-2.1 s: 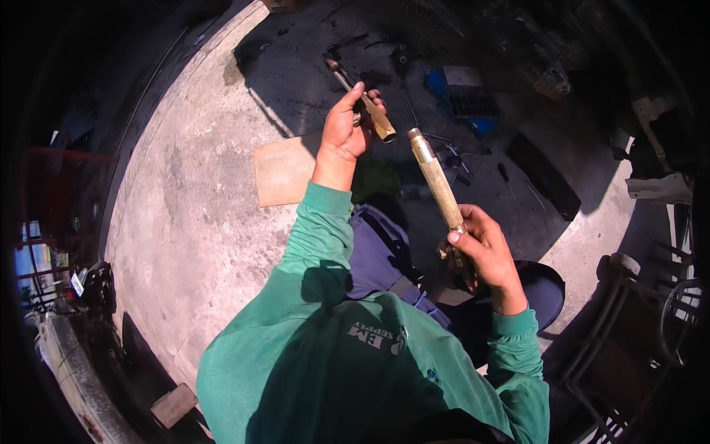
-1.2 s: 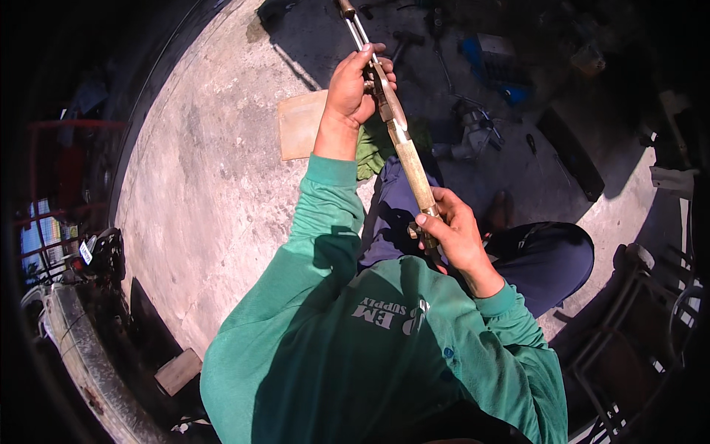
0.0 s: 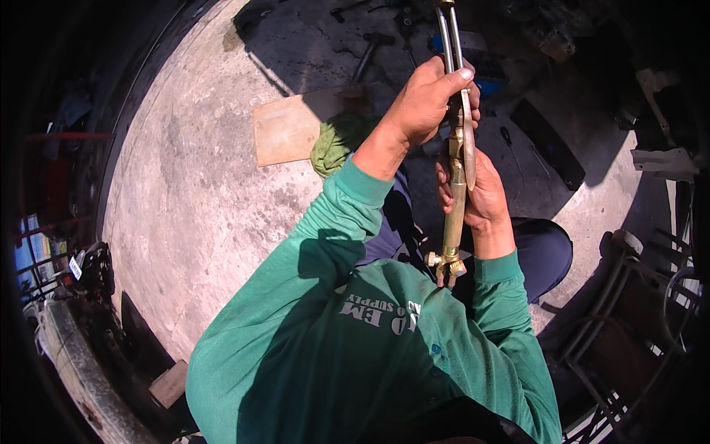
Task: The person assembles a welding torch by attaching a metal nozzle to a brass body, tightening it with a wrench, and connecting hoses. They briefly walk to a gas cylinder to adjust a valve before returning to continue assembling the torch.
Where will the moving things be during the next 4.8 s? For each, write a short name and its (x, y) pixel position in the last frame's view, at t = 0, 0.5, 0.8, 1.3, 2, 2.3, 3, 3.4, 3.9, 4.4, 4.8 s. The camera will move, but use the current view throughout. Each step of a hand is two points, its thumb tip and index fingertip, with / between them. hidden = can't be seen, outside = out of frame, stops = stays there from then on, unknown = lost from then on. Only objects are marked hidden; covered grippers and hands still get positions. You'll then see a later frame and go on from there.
torch cutting attachment with nozzle and lever: (456, 75) (457, 76) (456, 73) (455, 78) (452, 81) (446, 78) (442, 81) (445, 78) (448, 83) (439, 82) (441, 88)
brass torch handle with valves: (456, 205) (455, 203) (456, 203) (457, 206) (455, 210) (452, 208) (448, 210) (450, 212) (441, 216) stops
left hand: (469, 70)/(473, 76) (466, 72)/(473, 75) (463, 71)/(468, 79) (457, 71)/(471, 79) (457, 76)/(466, 82) (452, 75)/(461, 79) (449, 78)/(460, 81) (451, 78)/(459, 80) (453, 79)/(463, 81) (458, 87)/(446, 72) (467, 106)/(449, 71)
right hand: (477, 140)/(445, 148) (484, 139)/(445, 142) (477, 134)/(448, 145) (464, 139)/(441, 148) (470, 137)/(436, 144) (461, 139)/(435, 145) (465, 138)/(432, 143) (460, 144)/(438, 151) (455, 140)/(428, 148) (458, 146)/(432, 149) (455, 150)/(432, 150)

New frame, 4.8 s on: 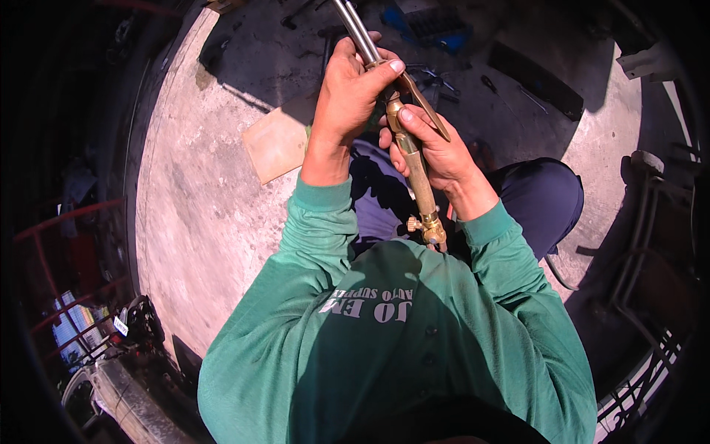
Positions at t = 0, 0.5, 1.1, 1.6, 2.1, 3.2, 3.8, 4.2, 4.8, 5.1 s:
torch cutting attachment with nozzle and lever: (371, 55) (372, 50) (375, 57) (376, 50) (386, 49) (401, 43) (393, 42) (390, 47) (384, 53) (394, 55)
brass torch handle with valves: (419, 181) (418, 178) (419, 180) (420, 176) (424, 178) (435, 175) (431, 169) (434, 172) (424, 173) (431, 176)
left hand: (398, 63)/(377, 37) (361, 37)/(381, 32) (359, 40)/(383, 32) (365, 40)/(389, 31) (363, 41)/(405, 23) (388, 33)/(419, 24) (381, 37)/(409, 29) (363, 45)/(406, 28) (398, 78)/(415, 100) (430, 90)/(428, 98)
right hand: (405, 109)/(386, 118) (408, 108)/(386, 118) (400, 109)/(381, 122) (401, 109)/(391, 114) (422, 103)/(391, 122) (407, 110)/(417, 118) (411, 109)/(409, 120) (408, 161)/(418, 152) (429, 115)/(450, 124) (389, 24)/(424, 29)

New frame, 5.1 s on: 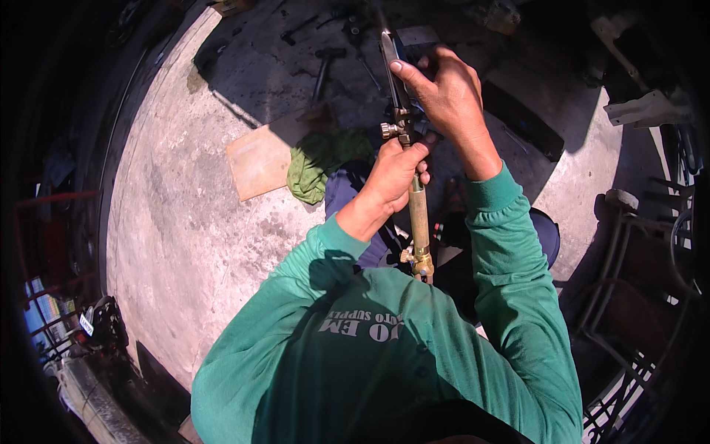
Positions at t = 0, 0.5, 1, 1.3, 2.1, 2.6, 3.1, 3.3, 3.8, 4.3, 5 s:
torch cutting attachment with nozzle and lever: (398, 98) (367, 88) (374, 86) (378, 84) (392, 83) (385, 78) (385, 83) (383, 82) (384, 81) (376, 83) (385, 84)
brass torch handle with valves: (418, 218) (406, 207) (410, 203) (415, 202) (425, 216) (420, 216) (422, 222) (423, 224) (422, 225) (418, 220) (417, 220)
left hand: (427, 136)/(424, 142) (401, 140)/(418, 130) (408, 139)/(428, 134) (381, 112)/(422, 94) (374, 95)/(418, 85) (392, 84)/(406, 85) (391, 86)/(404, 83) (390, 89)/(401, 87) (391, 88)/(403, 87) (385, 90)/(398, 87) (392, 90)/(405, 89)
right hand: (401, 67)/(431, 75) (384, 213)/(393, 215) (389, 212)/(403, 215) (398, 210)/(410, 214) (421, 141)/(394, 166) (401, 154)/(394, 173) (405, 161)/(393, 171) (411, 157)/(392, 167) (410, 156)/(388, 174) (411, 153)/(391, 173) (404, 159)/(403, 173)

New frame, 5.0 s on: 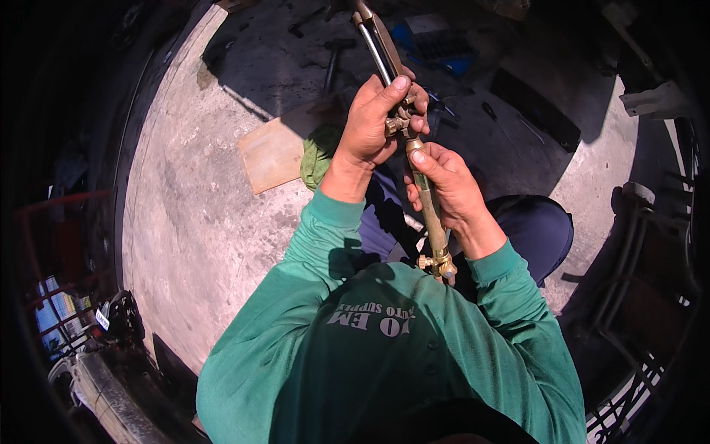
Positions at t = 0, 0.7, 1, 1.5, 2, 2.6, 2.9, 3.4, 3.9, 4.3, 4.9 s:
torch cutting attachment with nozzle and lever: (390, 72) (394, 73) (400, 73) (398, 74) (401, 73) (372, 73) (329, 61) (320, 104) (326, 82) (325, 109) (339, 143)
brass torch handle with valves: (428, 212) (434, 219) (435, 218) (435, 217) (436, 219) (429, 209) (413, 184) (410, 181) (408, 172) (404, 173) (404, 202)
left hand: (398, 78)/(413, 77) (408, 82)/(418, 81) (411, 82)/(424, 81) (410, 85)/(420, 84) (418, 86)/(426, 90) (389, 87)/(403, 79) (398, 133)/(399, 118) (407, 139)/(391, 155) (403, 125)/(395, 142) (373, 118)/(379, 141) (386, 159)/(384, 178)
right hand: (414, 149)/(413, 164) (408, 167)/(435, 166) (405, 170)/(405, 167) (414, 167)/(409, 182) (395, 170)/(402, 169) (402, 212)/(415, 210) (397, 193)/(412, 188) (396, 183)/(405, 182) (391, 179)/(402, 177) (398, 180)/(407, 174) (394, 210)/(400, 210)

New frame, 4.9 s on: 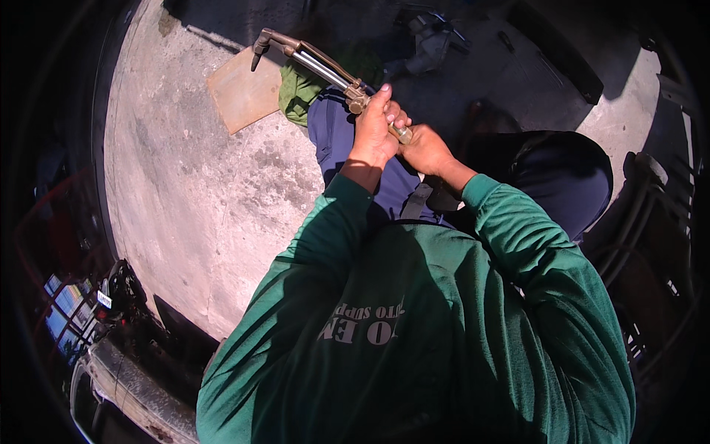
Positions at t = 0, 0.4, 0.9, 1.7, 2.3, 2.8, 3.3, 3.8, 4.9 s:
torch cutting attachment with nozzle and lever: (323, 69) (316, 66) outside outside outside outside outside (326, 13) (386, 23)
brass torch handle with valves: (407, 139) (403, 141) (397, 117) (396, 115) (386, 132) (370, 90) (375, 97) (393, 117) (410, 103)
left hand: (385, 87)/(383, 110) (386, 87)/(378, 115) (301, 11)/(376, 19) (300, 19)/(365, 13) (256, 15)/outside outside (306, 5)/(327, 9) (352, 20)/(366, 31) (409, 33)/(415, 48)
right hand: (393, 147)/(400, 147) (389, 160)/(400, 158) outside (417, 40)/(407, 31) (400, 49)/(349, 88) (417, 164)/(439, 140) (422, 164)/(442, 146) (413, 186)/(436, 164) (415, 146)/(416, 132)

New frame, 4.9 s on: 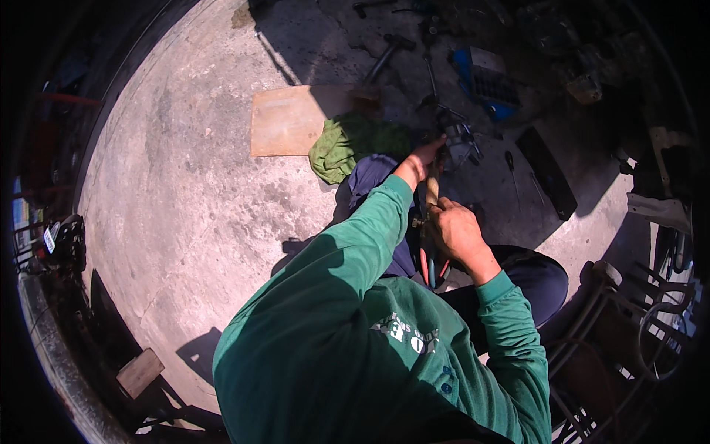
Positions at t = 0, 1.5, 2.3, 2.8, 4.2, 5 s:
torch cutting attachment with nozzle and lever: (433, 120) (433, 119) (434, 122) (435, 124) (437, 114) (440, 103)
left hand: (446, 135)/(446, 148) (443, 131)/(441, 143) (446, 134)/(443, 144) (447, 137)/(446, 146) (445, 126)/(441, 134) (458, 118)/(456, 128)
right hand: (432, 226)/(435, 215) (431, 215)/(428, 206) (435, 216)/(433, 209) (431, 214)/(427, 207) (441, 214)/(445, 206) (461, 189)/(466, 182)

